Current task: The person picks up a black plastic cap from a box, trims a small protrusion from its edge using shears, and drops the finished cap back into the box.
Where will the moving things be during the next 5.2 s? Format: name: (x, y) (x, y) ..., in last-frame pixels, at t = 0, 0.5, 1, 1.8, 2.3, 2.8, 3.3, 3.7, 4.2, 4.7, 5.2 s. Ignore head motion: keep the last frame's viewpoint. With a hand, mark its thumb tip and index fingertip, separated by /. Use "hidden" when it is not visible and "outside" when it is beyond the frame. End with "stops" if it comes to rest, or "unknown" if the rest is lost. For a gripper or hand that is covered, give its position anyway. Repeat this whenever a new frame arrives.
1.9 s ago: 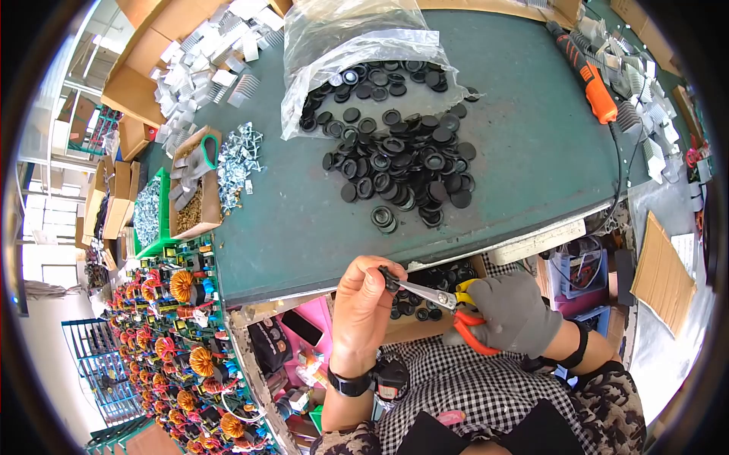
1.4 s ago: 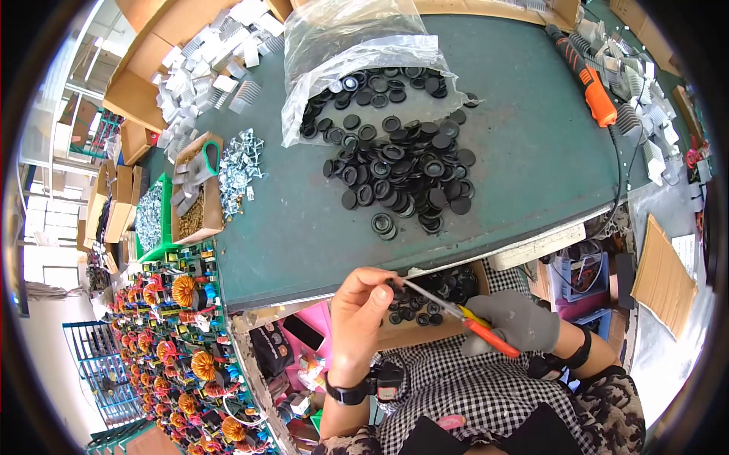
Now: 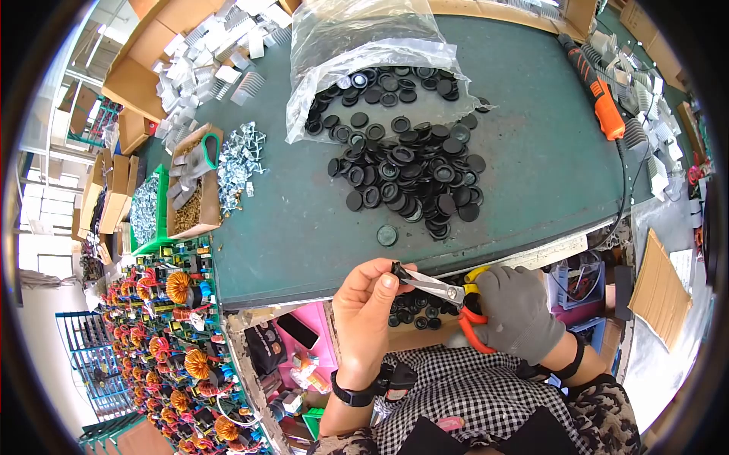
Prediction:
shears with orange and yellow handles: (460, 297) (463, 305) (467, 321) (484, 309) (458, 305) (459, 307) (464, 303) (464, 316) (483, 306) (464, 308) (461, 307)
black plastic cap: (400, 272) (409, 280) (406, 286) hidden hidden hidden hidden hidden hidden hidden hidden
black plastic cap: (387, 235) (387, 235) (387, 235) (396, 259) (392, 283) (398, 286) (402, 284) (405, 285) hidden hidden hidden
black plastic cap: (354, 200) (354, 200) (354, 200) (354, 200) (354, 200) (354, 200) (354, 200) (354, 200) (353, 200) (384, 260) (400, 288)
left hand: (390, 276)/(395, 262) (395, 281)/(407, 272) (397, 294)/(394, 281) (399, 271)/(387, 267) (377, 286)/(388, 270) (384, 288)/(392, 278) (393, 285)/(400, 277) (396, 285)/(399, 281) (351, 209)/(342, 191) (392, 265)/(379, 250) (390, 289)/(392, 281)
right hand: (461, 329)/(489, 291) (461, 344)/(484, 298) (487, 365)/(476, 349) (482, 366)/(496, 311) (462, 344)/(483, 298) (462, 343)/(486, 303) (466, 342)/(485, 292) (469, 360)/(473, 326) (479, 349)/(486, 320) (464, 364)/(479, 308) (462, 352)/(484, 301)

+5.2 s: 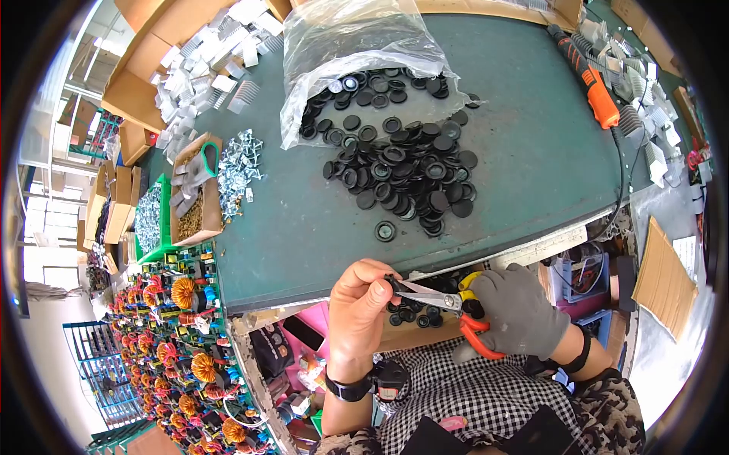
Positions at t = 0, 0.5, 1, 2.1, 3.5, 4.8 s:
shears with orange and yellow handles: (458, 303) (460, 305) (461, 314) (457, 293) (514, 285) (461, 302)
black plastic cap: (385, 231) (385, 231) (385, 231) (394, 265) hidden hidden
left hand: (382, 286)/(386, 278) (377, 284)/(389, 279) (389, 286)/(394, 280) (379, 267)/(390, 258) (436, 206)/(431, 185) (385, 277)/(392, 265)
right hand: (461, 348)/(482, 296) (462, 340)/(484, 301) (463, 358)/(477, 325) (458, 328)/(487, 290) (517, 323)/(507, 309) (463, 340)/(490, 301)

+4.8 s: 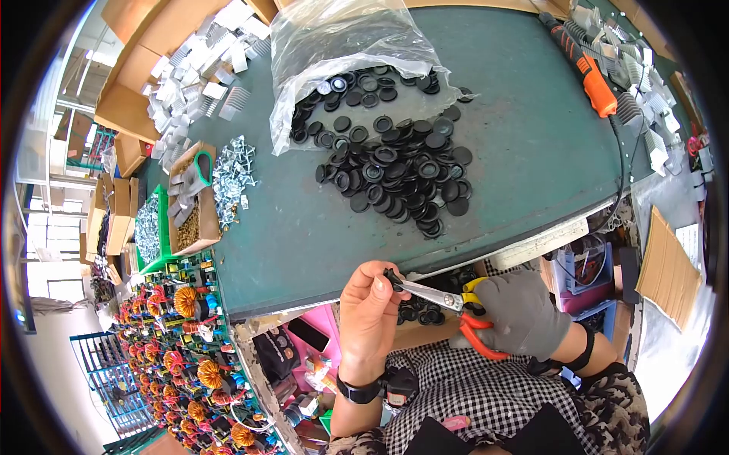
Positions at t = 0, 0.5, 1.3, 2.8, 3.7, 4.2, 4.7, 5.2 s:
shears with orange and yellow handles: (460, 303) (463, 316) (513, 287) (460, 300) (459, 315) (507, 273) (495, 289) (459, 297)
black plastic cap: (393, 280) (409, 290) hidden hidden hidden hidden hidden hidden
black plastic cap: hidden hidden hidden hidden hidden hidden (368, 210) (391, 276)
left hand: (379, 282)/(387, 269) (393, 292)/(403, 280) (414, 210)/(412, 198) (372, 287)/(392, 269) (380, 288)/(399, 283) (390, 248)/(384, 225) (371, 222)/(363, 220) (374, 279)/(387, 267)
right hand: (463, 341)/(489, 300) (467, 363)/(474, 313) (511, 328)/(511, 313) (462, 345)/(482, 291) (460, 354)/(479, 311) (502, 320)/(507, 302) (489, 337)/(502, 305) (463, 341)/(486, 293)

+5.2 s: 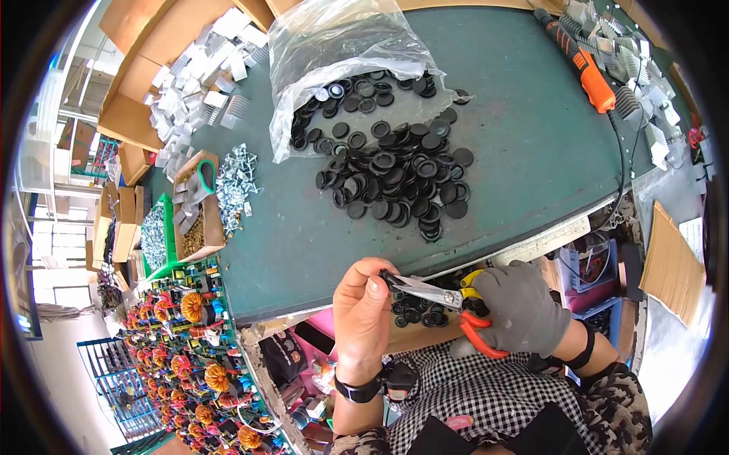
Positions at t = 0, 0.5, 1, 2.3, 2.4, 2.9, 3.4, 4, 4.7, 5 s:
shears with orange and yellow handles: (459, 299) (462, 304) (466, 315) (461, 305) (460, 305) (462, 305) (468, 319) (497, 296) (487, 296) (487, 296)
black plastic cap: (390, 280) (396, 286) (404, 286) hidden hidden hidden hidden hidden hidden hidden
black plastic cap: (357, 209) (357, 209) (357, 209) (389, 285) (392, 286) (401, 286) (408, 291) hidden hidden hidden
black plastic cap: hidden hidden hidden hidden hidden hidden hidden hidden (374, 222) (381, 237)
left hand: (372, 283)/(385, 271) (379, 282)/(391, 280) (395, 286)/(401, 282) (373, 296)/(391, 270) (371, 292)/(388, 273) (376, 285)/(392, 282) (387, 293)/(398, 287) (381, 212)/(366, 211) (379, 231)/(368, 219) (377, 240)/(364, 238)
right hand: (464, 343)/(486, 294) (463, 348)/(492, 304) (471, 360)/(476, 323) (471, 343)/(484, 297) (469, 343)/(485, 297) (469, 335)/(489, 299) (474, 363)/(477, 327) (497, 345)/(496, 317) (484, 343)/(498, 311) (486, 347)/(500, 309)

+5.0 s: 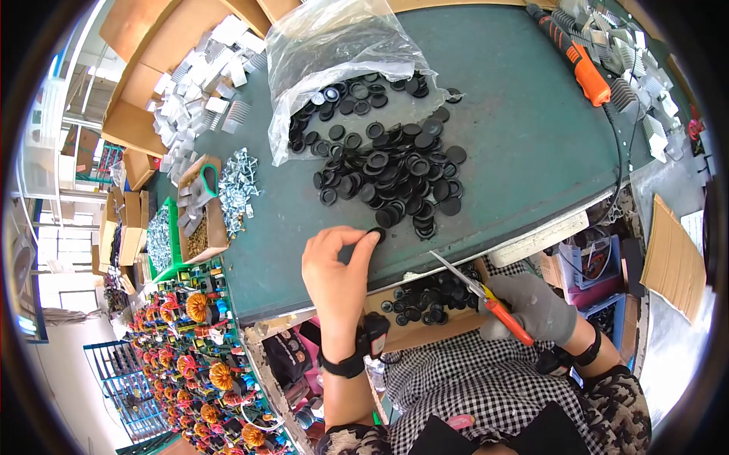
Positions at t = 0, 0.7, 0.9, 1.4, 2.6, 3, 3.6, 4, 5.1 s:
shears with orange and yellow handles: (482, 292) (460, 301) (458, 300) (458, 300) (473, 302) (461, 301) (461, 304) (467, 320) (477, 299)
black plastic cap: (376, 235) (394, 279) (393, 276) (395, 278) hidden hidden hidden hidden hidden
black plastic cap: hidden hidden hidden hidden (389, 265) (396, 279) (399, 282) (408, 287) hidden
black plastic cap: hidden hidden hidden hidden (369, 196) (369, 196) (369, 196) (369, 196) (392, 272)
left hand: (372, 238)/(359, 237) (380, 280)/(391, 274) (376, 275)/(389, 274) (377, 274)/(391, 272) (388, 274)/(385, 264) (382, 283)/(391, 269) (378, 281)/(396, 274) (398, 288)/(408, 284) (388, 279)/(376, 273)
right hand: (481, 343)/(496, 305) (469, 336)/(488, 294) (466, 335)/(489, 296) (461, 336)/(482, 292) (473, 349)/(487, 304) (467, 332)/(484, 291) (466, 338)/(487, 297) (474, 365)/(473, 330) (477, 349)/(489, 308)

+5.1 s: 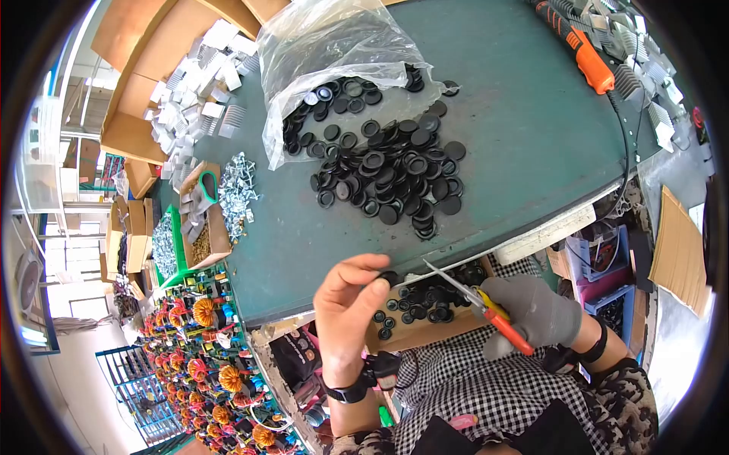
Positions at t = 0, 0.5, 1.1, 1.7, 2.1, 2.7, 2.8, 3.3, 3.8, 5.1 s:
shears with orange and yellow handles: (480, 301) (460, 307) (461, 312) (468, 326) (496, 295) (491, 295) (485, 300) (462, 310) (464, 303) (492, 297)
black plastic cap: (387, 279) (377, 284) (383, 297) (397, 305) hidden hidden hidden hidden hidden hidden
black plastic cap: (388, 214) (388, 214) (388, 214) (388, 214) (388, 214) (379, 236) (374, 252) (381, 292) (396, 290) hidden
left hand: (386, 284)/(374, 279) (363, 295)/(383, 269) (370, 297)/(381, 295) (387, 307)/(400, 299) (415, 285)/(409, 260) (381, 249)/(372, 245) (383, 263)/(374, 263) (374, 310)/(385, 274) (387, 293)/(394, 283) (420, 300)/(415, 275)
right hand: (479, 353)/(492, 310) (469, 345)/(480, 297) (469, 346)/(493, 306) (472, 374)/(479, 334) (494, 339)/(500, 317) (493, 343)/(499, 314) (484, 352)/(498, 312) (465, 362)/(484, 306) (473, 337)/(489, 292) (494, 345)/(493, 323)

